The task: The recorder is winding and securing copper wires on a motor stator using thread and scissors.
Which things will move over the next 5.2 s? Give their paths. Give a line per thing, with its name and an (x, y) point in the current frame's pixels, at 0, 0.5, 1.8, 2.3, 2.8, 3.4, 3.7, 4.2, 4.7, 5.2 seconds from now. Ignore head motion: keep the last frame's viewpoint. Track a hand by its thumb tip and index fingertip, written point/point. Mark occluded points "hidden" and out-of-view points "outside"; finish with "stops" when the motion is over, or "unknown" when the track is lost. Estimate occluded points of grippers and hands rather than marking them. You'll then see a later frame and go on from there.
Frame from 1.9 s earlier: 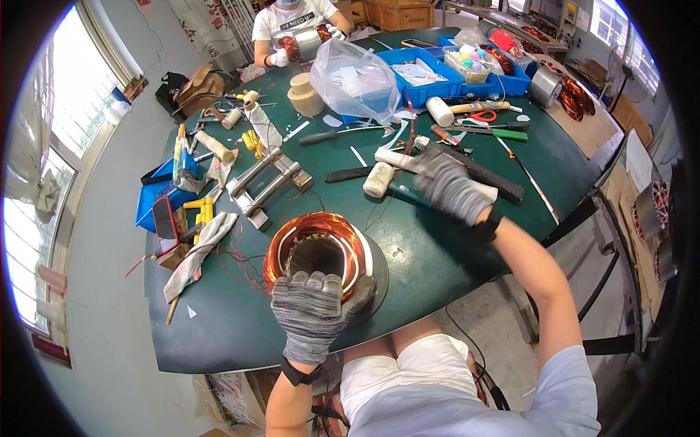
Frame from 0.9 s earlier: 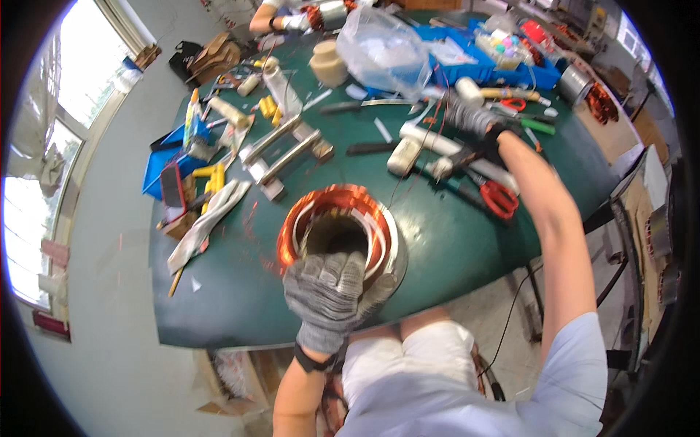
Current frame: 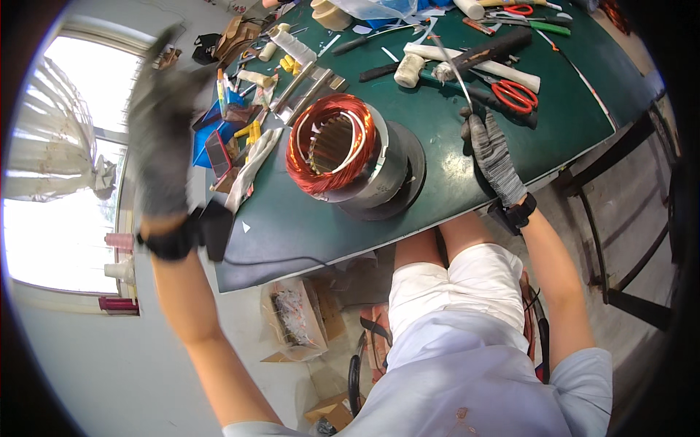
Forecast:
long flat metal pry tool: (454, 72) (346, 193) (434, 157) (414, 146) (433, 125) (458, 127) (446, 105) (438, 139) (433, 142) (485, 125)
small dark padding strip: (467, 131) (402, 207) (381, 157) (381, 155) (384, 146) (387, 135) (389, 130) (385, 154) (388, 147) (392, 138)
left hand: (189, 91)/(185, 51) (403, 230)/(412, 215) (391, 171)/(382, 161) (379, 169)/(375, 170) (405, 170)/(393, 159) (356, 181)/(337, 170) (397, 161)/(391, 145) (378, 176)/(382, 164) (397, 184)/(387, 172) (378, 192)/(364, 171)
right hand: (468, 124)/(461, 113) (414, 211)/(409, 184) (503, 184)/(485, 163) (496, 146)/(466, 128) (472, 129)/(469, 122) (471, 134)/(480, 135) (512, 103)/(494, 92) (510, 150)/(485, 132) (479, 145)/(462, 135) (482, 131)/(503, 139)

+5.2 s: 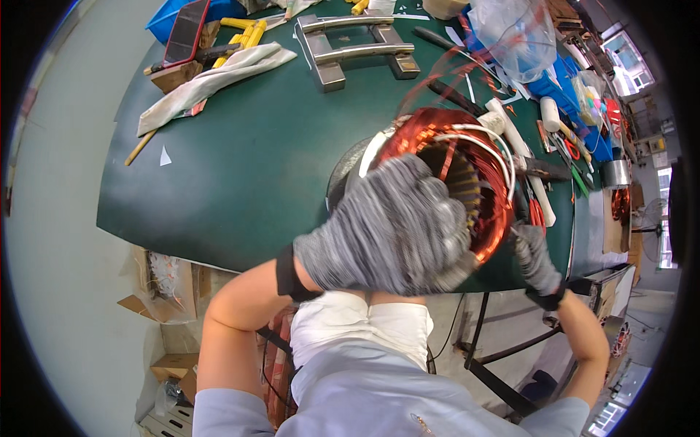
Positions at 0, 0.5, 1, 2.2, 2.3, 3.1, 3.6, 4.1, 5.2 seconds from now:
motor stator with copper windings: (446, 180) (441, 165) (438, 183) (458, 179) (458, 181) (448, 171) (444, 177) (449, 172) (449, 162)
long flat metal pry tool: (514, 231) (498, 201) (492, 265) (530, 232) (532, 235) (490, 208) (495, 249) (527, 231) (504, 203)
small dark padding strip: (479, 209) (486, 204) (444, 225) hidden hidden (488, 217) (451, 215) (466, 208) hidden
left hand: (439, 261)/(448, 234) (454, 227)/(479, 226) (410, 235)/(439, 247) (450, 243)/(444, 221) (456, 240)/(448, 222) (450, 238)/(483, 235) (426, 227)/(448, 230) (431, 235)/(462, 221) (466, 248)/(486, 216)
right hand: (515, 239)/(513, 247) (525, 234)/(523, 225) (512, 302)/(517, 280) (529, 243)/(527, 235) (523, 246)/(520, 239) (523, 236)/(518, 229) (517, 285)/(521, 268) (552, 261)/(555, 244) (533, 229)/(525, 226)

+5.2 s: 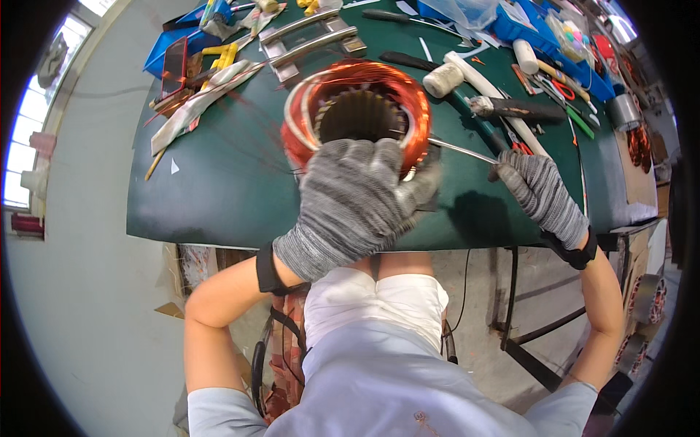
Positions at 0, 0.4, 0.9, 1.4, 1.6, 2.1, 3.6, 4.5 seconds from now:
motor stator with copper windings: (358, 118) (355, 136) (363, 123) (370, 139) (365, 134) (363, 123) (385, 140) (341, 123)
long flat metal pry tool: (465, 152) (462, 148) (458, 143) (467, 201) (458, 211) (464, 205) hidden (430, 156)
small dark padding strip: hidden hidden (431, 150) (355, 204) (359, 183) (406, 149) hidden (404, 132)
left hand: (410, 200)/(418, 161) (364, 174)/(360, 161) (409, 183)/(441, 179) (355, 213)/(362, 213) (351, 206)/(369, 210) (379, 202)/(393, 187) (359, 173)/(350, 155) outside
right hand: (505, 173)/(499, 173) (500, 184)/(499, 200) (505, 174)/(501, 162) (509, 244)/(514, 244) (508, 254)/(509, 247) (520, 251)/(510, 230) (476, 196)/(469, 214) (455, 191)/(463, 182)

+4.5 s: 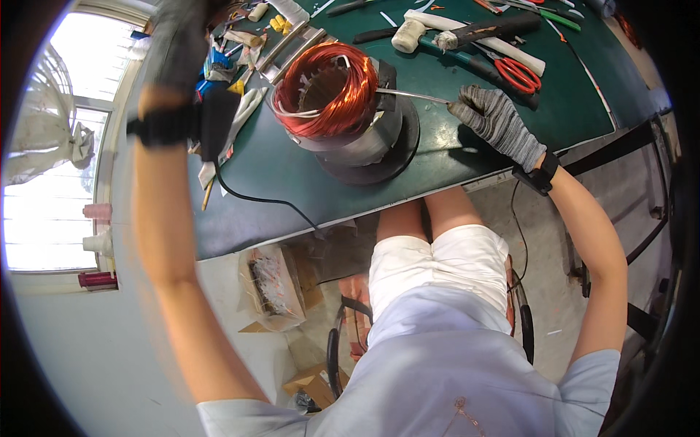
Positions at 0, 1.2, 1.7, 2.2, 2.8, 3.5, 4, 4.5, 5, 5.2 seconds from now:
motor stator with copper windings: (331, 98) (331, 86) (344, 86) (333, 87) (337, 89) (328, 88) (325, 84) (313, 97) (324, 93) (327, 94)
long flat metal pry tool: (418, 96) (425, 48) (491, 76) (373, 58) (436, 126) (418, 109) (467, 77) (468, 97) (451, 89) (431, 120)
small dark padding strip: (386, 85) (376, 54) (420, 123) (399, 118) (374, 114) (396, 115) (390, 105) (384, 95) (377, 85) (362, 111)
left hand: (208, 12)/outside (407, 99)/(399, 87) (394, 128)/(392, 133) (349, 149)/(353, 135) (371, 129)/(367, 124) (386, 126)/(379, 122) (325, 96)/(329, 87) (313, 112)/(314, 101) (386, 116)/(386, 98) (359, 142)/(361, 132)
right hand: (452, 117)/(461, 109) (473, 46)/(472, 45) (498, 123)/(493, 129) (371, 126)/(379, 106) (508, 174)/(497, 148) (480, 139)/(456, 120) (489, 84)/(513, 99) (471, 107)/(472, 109) (516, 117)/(501, 93) (513, 155)/(488, 129)

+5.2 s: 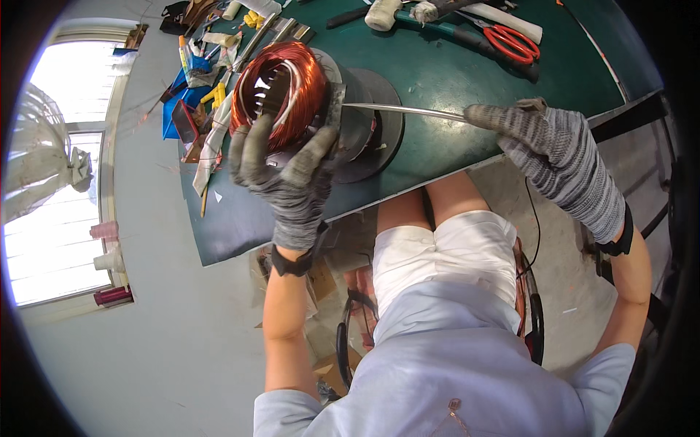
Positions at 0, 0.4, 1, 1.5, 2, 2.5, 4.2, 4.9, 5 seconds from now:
motor stator with copper windings: (288, 96) (287, 100) (293, 97) (299, 97) (296, 110) (301, 104) (298, 106) (318, 129) (320, 124)
long flat metal pry tool: (407, 109) (391, 102) (459, 84) (442, 75) (455, 36) outside (582, 31) stops
left hand: (333, 141)/(330, 133) (328, 151)/(324, 137) (341, 162)/(316, 122) (303, 128)/(291, 128) (276, 140)/(278, 128) (245, 55)/(251, 30) (309, 143)/(286, 133) (324, 168)/(309, 140) (321, 161)/(308, 136)
right hand: (508, 140)/(474, 114) (471, 98)/(428, 72) (406, 71)/(417, 68) (404, 97)/(405, 66) (507, 47)/(505, 46) (495, 5)/outside (457, 47)/(428, 22) outside outside

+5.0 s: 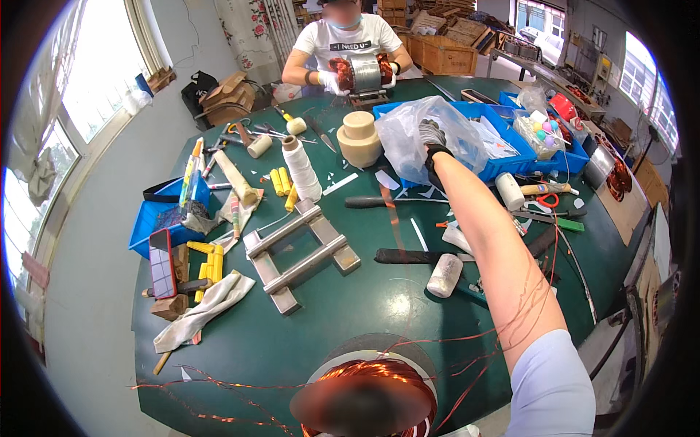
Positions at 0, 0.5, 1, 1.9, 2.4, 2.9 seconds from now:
motor stator with copper windings: (366, 399) (363, 399) (361, 377) (368, 386) (376, 365) (348, 371)
clear plastic bag of paper pieces: (424, 139) (416, 136) (441, 170) stops
single white insulation paper: hidden hidden hidden hidden (482, 306) (436, 373)
left hand: outside/(364, 419) outside/(379, 435) (362, 426)/(372, 418) outside/(365, 419) (416, 413)/(413, 392) outside
right hand: (409, 124)/(419, 126) (426, 137)/(432, 126) (497, 330)/(492, 320) (463, 336)/(454, 308) (477, 304)/(474, 291) (437, 384)/(431, 356)

